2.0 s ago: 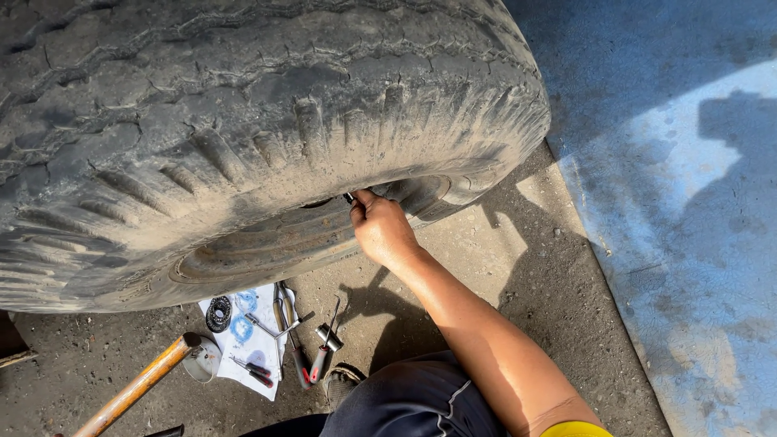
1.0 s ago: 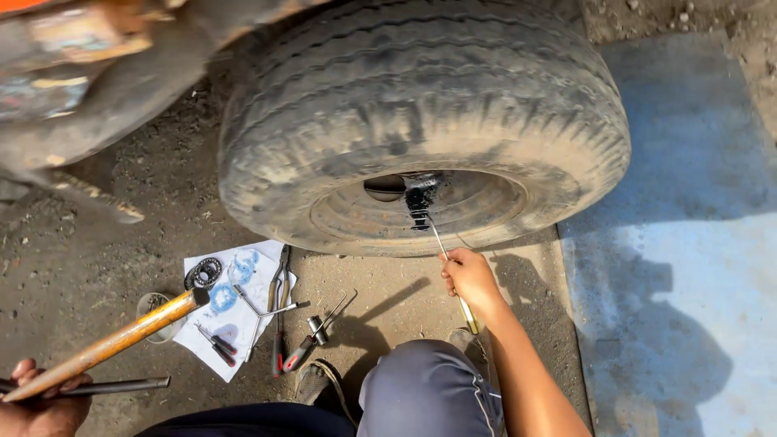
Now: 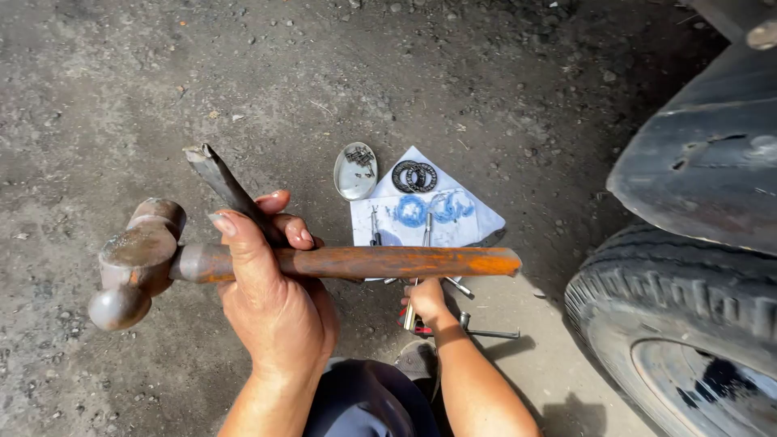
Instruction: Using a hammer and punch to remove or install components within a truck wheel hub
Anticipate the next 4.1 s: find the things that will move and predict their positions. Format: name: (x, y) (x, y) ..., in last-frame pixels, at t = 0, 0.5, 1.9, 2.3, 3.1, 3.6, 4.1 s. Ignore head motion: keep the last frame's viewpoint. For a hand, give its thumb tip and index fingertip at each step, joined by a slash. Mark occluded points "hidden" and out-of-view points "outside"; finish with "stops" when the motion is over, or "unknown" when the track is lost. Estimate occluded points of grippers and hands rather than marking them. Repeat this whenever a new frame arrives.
ball-peen hammer with orange wooden handle: (303, 262) (381, 241) outside outside outside outside outside
steel chisel punch: (261, 225) (323, 181) outside outside outside outside outside
yellow-handled screwdriver: (414, 295) (381, 269) hidden hidden (402, 303) stops
left hand: (218, 224)/(279, 202) (306, 191)/(356, 183) outside outside outside outside outside
right hand: (406, 289)/(410, 280) (402, 284)/(401, 288) outside outside outside outside outside

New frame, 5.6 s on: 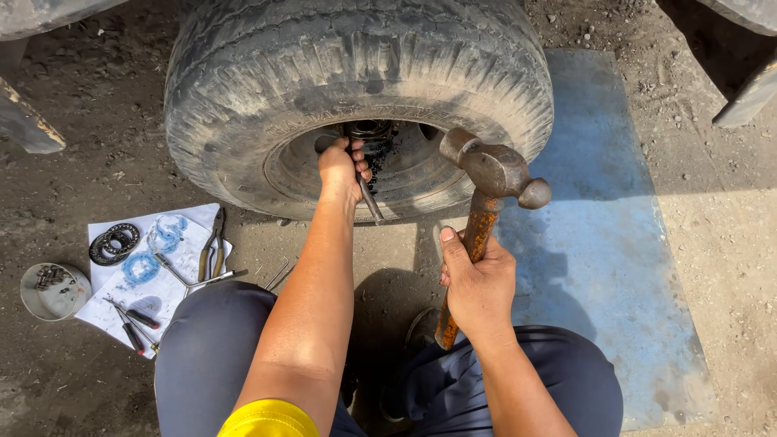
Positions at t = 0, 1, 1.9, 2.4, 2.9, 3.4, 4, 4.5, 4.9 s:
ball-peen hammer with orange wooden handle: (474, 243) (462, 241) (460, 217) (433, 217) (436, 225) (471, 231) (461, 236) (455, 225) (446, 222)
steel chisel punch: (362, 185) (353, 180) (396, 129) (388, 137) (383, 141) (389, 176) (384, 144) (391, 140) (389, 139)
left hand: (346, 141)/(361, 144) (343, 140)/(357, 135) (360, 121)/(358, 121) (354, 161)/(351, 161) (365, 137)/(361, 134) (365, 147)/(370, 139) (359, 132)/(359, 133) (362, 143)/(363, 139) (366, 148)/(369, 139)
right hand: (447, 228)/(446, 252) (438, 230)/(449, 257) (439, 206)/(438, 232) (415, 208)/(425, 229) (418, 217)/(431, 236) (448, 219)/(449, 237) (437, 228)/(442, 249) (432, 218)/(434, 234) (426, 216)/(428, 240)

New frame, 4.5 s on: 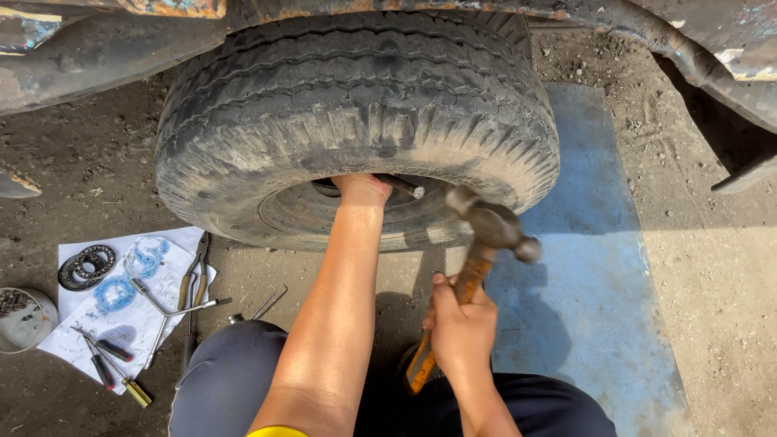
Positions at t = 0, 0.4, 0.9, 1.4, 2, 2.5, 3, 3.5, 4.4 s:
ball-peen hammer with orange wooden handle: (463, 289) (451, 281) (477, 294) (479, 290) (601, 337) (479, 292) (587, 334) (522, 336) (550, 323)
steel chisel punch: (393, 182) (392, 181) (387, 220) (386, 192) (400, 178) (383, 177) (354, 264) (370, 238) (372, 231)
left hand: (363, 182)/(364, 180) (367, 188)/(371, 181) (359, 189)/(367, 184) (362, 185)/(361, 178) (350, 177)/(356, 177) (347, 165)/(358, 170) (360, 223)/(365, 228) (368, 255)/(363, 248) (376, 208)/(381, 215)
right hand: (438, 279)/(440, 297) (431, 273)/(432, 298) (452, 275)/(457, 296) (453, 276)/(459, 296) (543, 299)/(541, 319) (456, 276)/(453, 298) (524, 314)/(528, 329) (498, 307)/(503, 332) (530, 291)/(537, 317)

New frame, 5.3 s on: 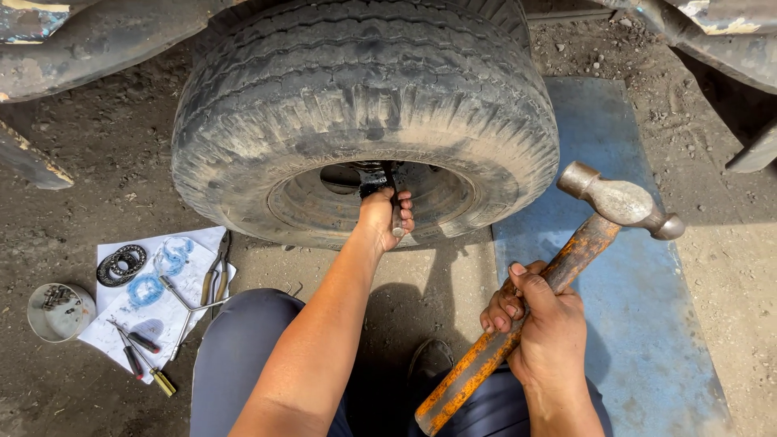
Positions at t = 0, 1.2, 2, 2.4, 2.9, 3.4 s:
ball-peen hammer with orange wooden handle: (544, 289) (535, 284) (509, 312) (457, 315) (318, 322) outside
steel chisel punch: (395, 204) (392, 230) (302, 263) (244, 280) outside outside
left hand: (392, 192)/(407, 194) (399, 216)/(398, 235) (285, 279)/(292, 272) (212, 297)/(241, 288) (21, 219)/(24, 264) outside
right hand: (513, 270)/(526, 291) (502, 266)/(517, 287) (476, 287)/(483, 318) (435, 287)/(433, 308) (294, 321)/(303, 327) outside

